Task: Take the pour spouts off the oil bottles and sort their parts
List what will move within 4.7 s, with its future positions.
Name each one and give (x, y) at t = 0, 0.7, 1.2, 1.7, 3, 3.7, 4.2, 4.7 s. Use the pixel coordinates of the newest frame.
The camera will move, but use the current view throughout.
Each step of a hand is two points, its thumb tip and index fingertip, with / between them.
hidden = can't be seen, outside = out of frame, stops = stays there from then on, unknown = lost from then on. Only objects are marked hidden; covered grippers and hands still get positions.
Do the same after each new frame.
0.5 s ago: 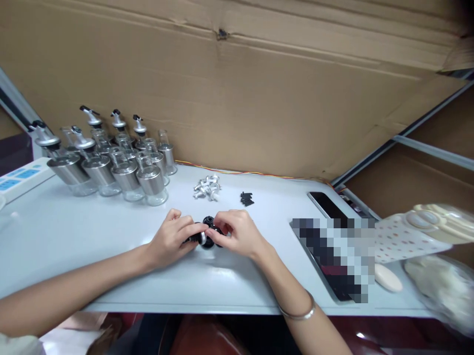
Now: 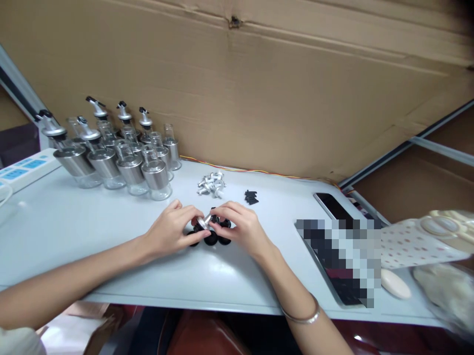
silver spout nozzle: (204, 225) (207, 240) (205, 249) (204, 245) (204, 236) (208, 231) (202, 224) (203, 227)
black spout stopper: (196, 227) (197, 244) (197, 253) (196, 250) (191, 241) (196, 233) (194, 225) (195, 228)
black spout lever: hidden (215, 229) (214, 236) (215, 233) (253, 196) hidden hidden hidden
tiny black spout plug: hidden hidden hidden hidden hidden (219, 227) (237, 206) (253, 213)
left hand: (208, 231)/(203, 222) (210, 245)/(207, 238) (212, 256)/(205, 249) (213, 258)/(206, 247) (205, 245)/(208, 232) (207, 239)/(210, 223) (202, 225)/(205, 219) (203, 229)/(206, 220)
right hand: (212, 221)/(210, 218) (201, 237)/(212, 228) (199, 241)/(216, 236) (205, 231)/(217, 238) (258, 201)/(255, 199) (218, 222)/(215, 226) (237, 199)/(238, 217) (260, 214)/(255, 215)

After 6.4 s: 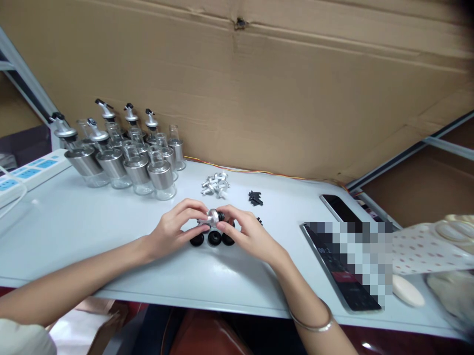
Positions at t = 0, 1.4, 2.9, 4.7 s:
silver spout nozzle: (212, 218) (212, 224) (199, 189) hidden
black spout stopper: (221, 217) (221, 226) (241, 197) (227, 217)
left hand: (206, 226)/(209, 221) (203, 227)/(199, 215) (201, 188)/(199, 190) unknown
right hand: (215, 223)/(212, 221) (215, 225)/(218, 237) (243, 200)/(240, 194) (235, 210)/(226, 212)

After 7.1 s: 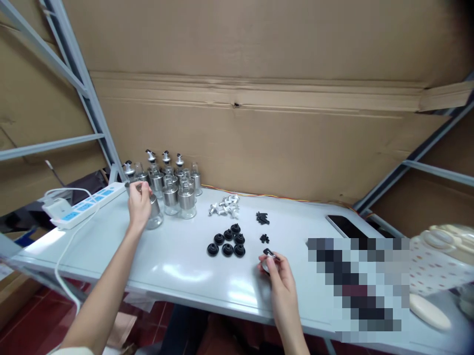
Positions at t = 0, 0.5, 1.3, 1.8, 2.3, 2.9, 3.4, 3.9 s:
glass oil bottle with steel sleeve: (152, 210) (156, 191) stops
glass oil bottle with steel sleeve: (134, 181) (134, 181) (138, 206) (215, 268) (244, 277) (241, 282) (182, 240) (139, 193)
silver and black pour spout: (267, 261) (265, 262) (277, 270) (276, 279) (264, 259) (272, 284) (275, 278) (277, 274)
silver spout nozzle: (130, 169) (130, 169) (125, 184) (211, 241) (242, 254) (247, 253) (253, 257) (257, 260)
black spout stopper: (131, 175) hidden hidden hidden hidden hidden hidden (250, 261)
black spout lever: (127, 163) (127, 163) (124, 175) (212, 231) (253, 246) (264, 255) (267, 259) (269, 261)
left hand: (145, 183)/(146, 184) (145, 175)/(140, 170) (134, 181)/(134, 187) (212, 245)/(217, 241) (248, 259)/(253, 251) (256, 261)/(255, 246) (172, 206)/(172, 203) (136, 171)/(144, 178)
right hand: (268, 254)/(266, 256) (264, 258)/(263, 257) (265, 263)/(267, 262) (258, 267)/(258, 268) (236, 243)/(243, 250) (256, 251)/(253, 246) unknown

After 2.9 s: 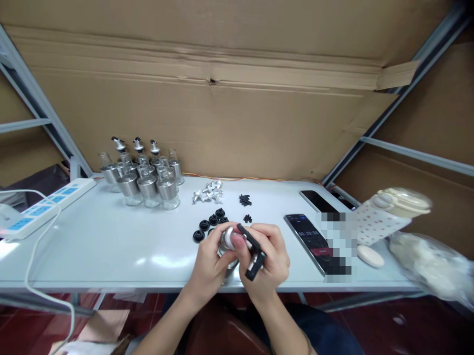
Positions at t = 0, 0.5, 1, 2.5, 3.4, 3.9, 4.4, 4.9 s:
glass oil bottle with steel sleeve: (227, 265) (160, 235) (108, 189) (110, 185) stops
silver and black pour spout: (256, 264) (258, 255) (260, 250) (258, 254) (282, 250) stops
silver spout nozzle: (231, 238) (238, 239) (241, 240) (237, 246) (230, 245) (227, 247) stops
black spout stopper: hidden hidden (236, 241) (230, 252) (225, 259) hidden hidden hidden
black spout lever: (247, 237) (251, 238) (253, 239) (245, 239) (235, 238) (233, 240) hidden hidden
left hand: (240, 243)/(239, 228) (146, 199)/(148, 195) (100, 164)/(114, 171) (242, 256)/(236, 245) (244, 257)/(237, 260) (241, 251)/(230, 264) stops

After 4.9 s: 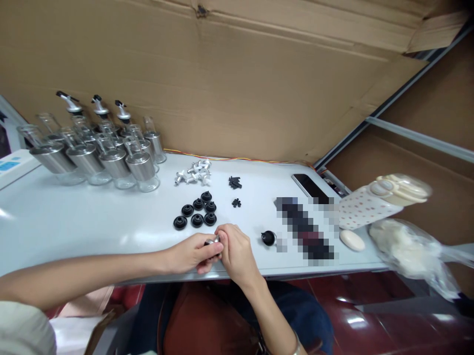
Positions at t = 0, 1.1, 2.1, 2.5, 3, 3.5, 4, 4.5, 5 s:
silver spout nozzle: (210, 243) (207, 250) (210, 245) (213, 242) (217, 237) (219, 235) (218, 234) (219, 237) (220, 240)
black spout lever: hidden (219, 239) (220, 226) (226, 205) (239, 181) (235, 182) hidden hidden hidden
tiny black spout plug: hidden hidden hidden hidden (213, 226) (219, 224) (219, 227) (220, 229) (242, 202)
left hand: (227, 245)/(213, 256) (223, 271)/(212, 272) (227, 267)/(214, 258) (221, 249)/(222, 252) (223, 242)/(220, 245) (221, 233)/(222, 244) (223, 237)/(222, 244) stops
right hand: (221, 231)/(214, 240) (213, 239)/(211, 238) (232, 220)/(224, 224) (229, 209)/(229, 209) (245, 183)/(238, 183) (238, 180)/(234, 185) (221, 217)/(219, 226) (224, 220)/(222, 229) (243, 203)/(245, 202)

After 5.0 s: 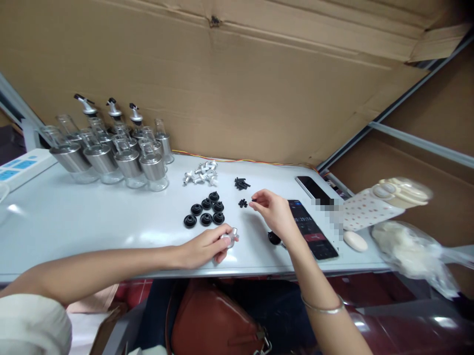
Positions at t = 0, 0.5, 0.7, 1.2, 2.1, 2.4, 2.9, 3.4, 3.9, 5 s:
silver spout nozzle: (231, 238) (232, 233) (234, 236) (233, 239) (235, 251) (234, 250) (233, 245) (206, 183) (200, 180) (201, 188)
black spout stopper: hidden (222, 234) (223, 233) (225, 234) (241, 245) (241, 246) (242, 247) (273, 234) (219, 229) (217, 232)
left hand: (234, 236)/(233, 244) (235, 241)/(231, 230) (237, 246)/(233, 231) (234, 247)/(226, 224) (236, 268)/(223, 245) (235, 263)/(216, 243) (232, 244)/(211, 242) (208, 176)/(192, 196) (200, 187)/(198, 185) (222, 237)/(221, 233)
right hand: (251, 203)/(253, 202) (254, 205)/(247, 202) (256, 202)/(249, 202) (237, 234)/(232, 236) (241, 231)/(250, 257) (234, 229)/(245, 257) (244, 236)/(238, 258) (269, 239)/(269, 227) (228, 233)/(212, 226) (271, 237)/(270, 230)

